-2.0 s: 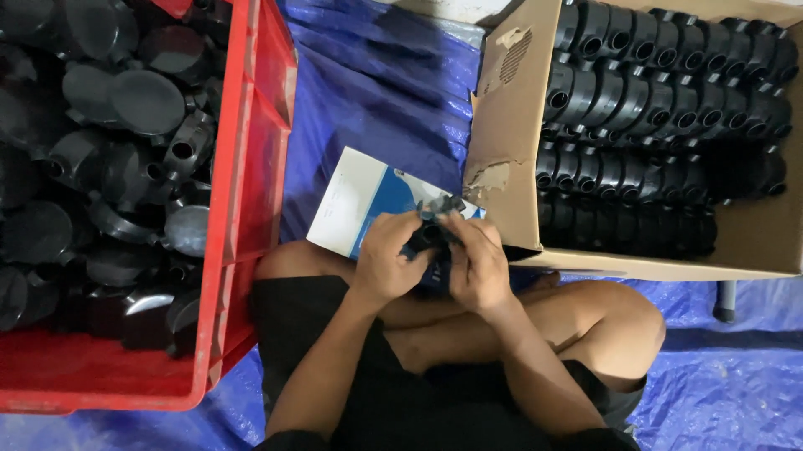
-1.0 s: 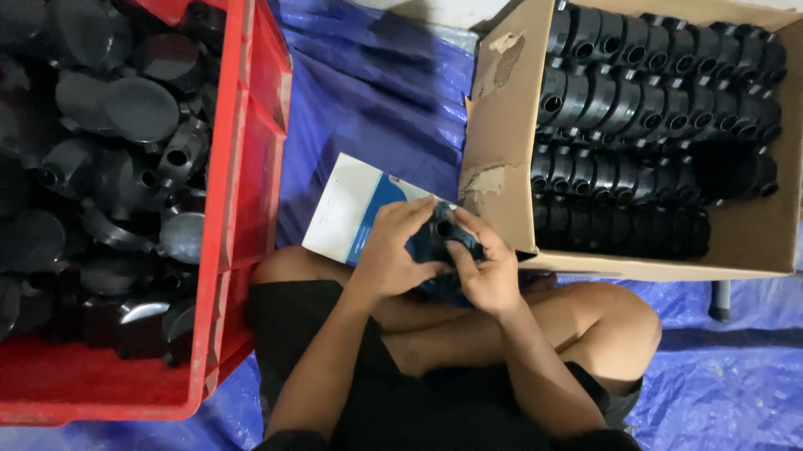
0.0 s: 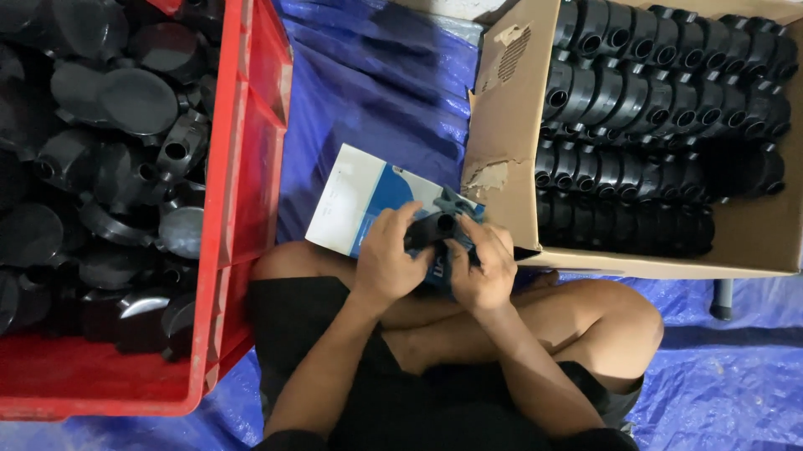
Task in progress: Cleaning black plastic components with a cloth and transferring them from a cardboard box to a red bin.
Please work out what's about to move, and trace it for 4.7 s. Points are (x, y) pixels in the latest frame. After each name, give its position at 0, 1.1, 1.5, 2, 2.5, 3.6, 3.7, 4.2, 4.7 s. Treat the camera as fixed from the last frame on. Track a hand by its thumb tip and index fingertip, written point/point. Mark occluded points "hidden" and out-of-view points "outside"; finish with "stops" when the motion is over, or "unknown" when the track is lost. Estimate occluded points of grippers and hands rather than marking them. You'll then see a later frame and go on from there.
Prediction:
dark teal cloth: (459, 213) (468, 238) (461, 233) (464, 233) (462, 231) (459, 235) (449, 226) (439, 231) (428, 238)
left hand: (430, 249)/(421, 206) (434, 235)/(436, 216) (442, 244)/(412, 215) (442, 244)/(416, 204) (435, 257)/(425, 209) (431, 252)/(429, 211) stops
right hand: (449, 236)/(462, 216) (439, 246)/(464, 202) (451, 246)/(457, 211) (464, 234)/(466, 206) (460, 236)/(466, 212) (444, 240)/(441, 219) (451, 230)/(446, 214) (433, 244)/(428, 237) (435, 238)/(433, 226)

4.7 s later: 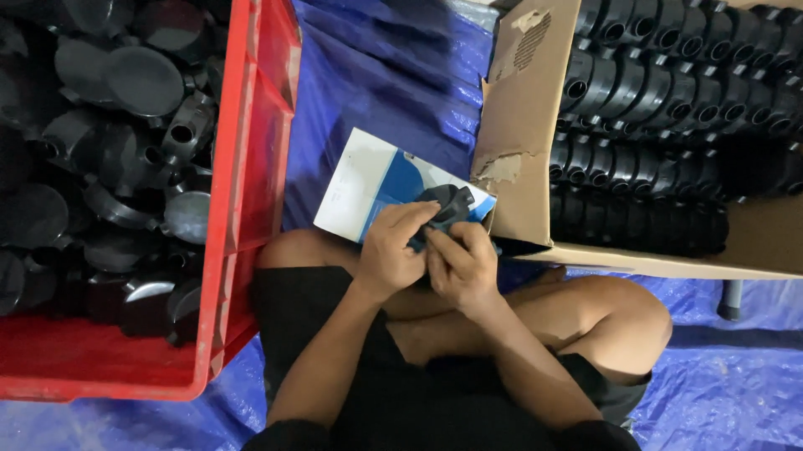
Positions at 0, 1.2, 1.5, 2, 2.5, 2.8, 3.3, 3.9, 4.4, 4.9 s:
round black plastic component: (442, 210) (432, 221) (426, 223) (423, 225) (424, 225) (421, 228) (422, 229) (428, 228) (430, 226) (419, 225)
dark teal cloth: (437, 232) (456, 235) (451, 225) (441, 233) (445, 232) (441, 232) (444, 223) (455, 229) (449, 227) (426, 223)
left hand: (438, 230)/(440, 207) (442, 240)/(433, 208) (434, 238)/(427, 209) (431, 242)/(425, 213) (434, 242)/(427, 215) (432, 243)/(427, 216) (437, 238)/(427, 211) (434, 242)/(423, 209) (429, 240)/(432, 200) (423, 239)/(427, 206)
right hand: (444, 232)/(442, 219) (456, 205)/(461, 208) (439, 215)/(454, 213) (441, 214)/(457, 215) (451, 208)/(459, 213) (439, 216)/(463, 217) (425, 230)/(457, 213) (455, 217)/(471, 217) (462, 213)/(461, 200) (429, 240)/(425, 228)

